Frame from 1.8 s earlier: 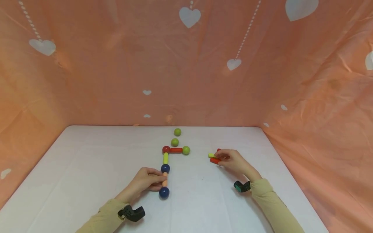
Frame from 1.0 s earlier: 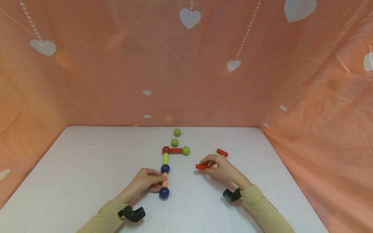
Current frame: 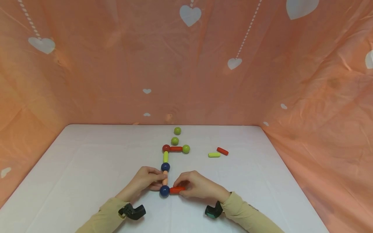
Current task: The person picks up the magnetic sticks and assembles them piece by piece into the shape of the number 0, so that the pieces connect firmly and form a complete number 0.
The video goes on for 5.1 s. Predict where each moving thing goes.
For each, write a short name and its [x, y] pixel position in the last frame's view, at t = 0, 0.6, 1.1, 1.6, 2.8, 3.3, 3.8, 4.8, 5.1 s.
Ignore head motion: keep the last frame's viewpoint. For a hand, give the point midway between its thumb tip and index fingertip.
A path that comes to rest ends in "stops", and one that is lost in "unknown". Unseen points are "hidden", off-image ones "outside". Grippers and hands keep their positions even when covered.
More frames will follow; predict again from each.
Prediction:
green magnetic ball: [175, 141] [175, 141] [175, 141] [175, 141] [177, 138] [186, 146] [196, 179] [190, 189] [190, 188]
left hand: [163, 176] [163, 176] [163, 176] [163, 176] [163, 176] [163, 176] [163, 176] [163, 178] [163, 185]
right hand: [173, 191] [177, 185] [182, 148] [176, 138] [174, 137] [184, 146] [192, 180] [186, 189] [186, 189]

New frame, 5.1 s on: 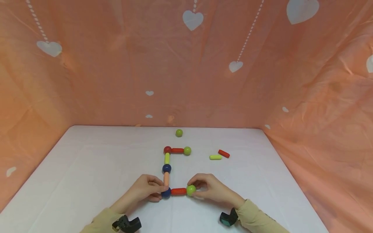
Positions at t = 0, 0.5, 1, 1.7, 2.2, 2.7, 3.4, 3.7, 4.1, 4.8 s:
yellow-green magnetic stick: [216, 157] [216, 157] [216, 157] [215, 158] [215, 158] [203, 162] [190, 175] [190, 177] stops
right hand: [187, 191] [191, 184] [211, 158] [211, 157] [210, 157] [199, 160] [186, 173] [187, 175] [189, 172] [190, 169]

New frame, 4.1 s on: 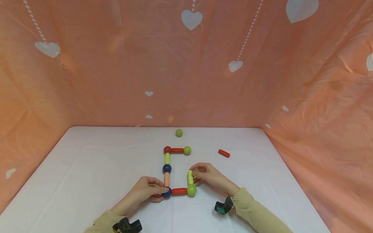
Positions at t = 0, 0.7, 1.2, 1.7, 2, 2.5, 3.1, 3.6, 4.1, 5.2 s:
green magnetic ball: [179, 133] [179, 133] [179, 133] [179, 133] [178, 133] [178, 134] [188, 130] [192, 157] [194, 166] [191, 165]
left hand: [165, 189] [164, 189] [164, 189] [164, 189] [164, 189] [165, 189] [165, 189] [166, 188] [175, 182] [187, 180]
right hand: [189, 173] [190, 169] [192, 142] [181, 125] [177, 128] [174, 134] [186, 131] [190, 157] [191, 165] [189, 163]

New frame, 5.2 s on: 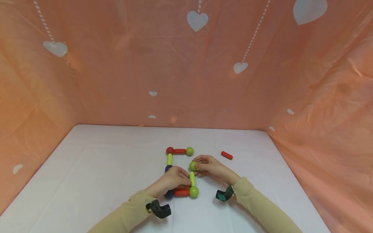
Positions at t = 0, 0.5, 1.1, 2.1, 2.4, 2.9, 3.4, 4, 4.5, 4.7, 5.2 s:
red magnetic stick: [227, 155] [227, 155] [227, 155] [227, 155] [227, 155] [227, 155] [226, 154] [204, 156] [193, 158] [191, 158] [190, 160]
left hand: [189, 181] [189, 181] [175, 170] [167, 168] stops
right hand: [191, 164] [189, 166] [189, 166] [192, 165] [212, 150] [225, 150] [222, 155] [201, 156] [190, 157] [189, 158] [187, 162]

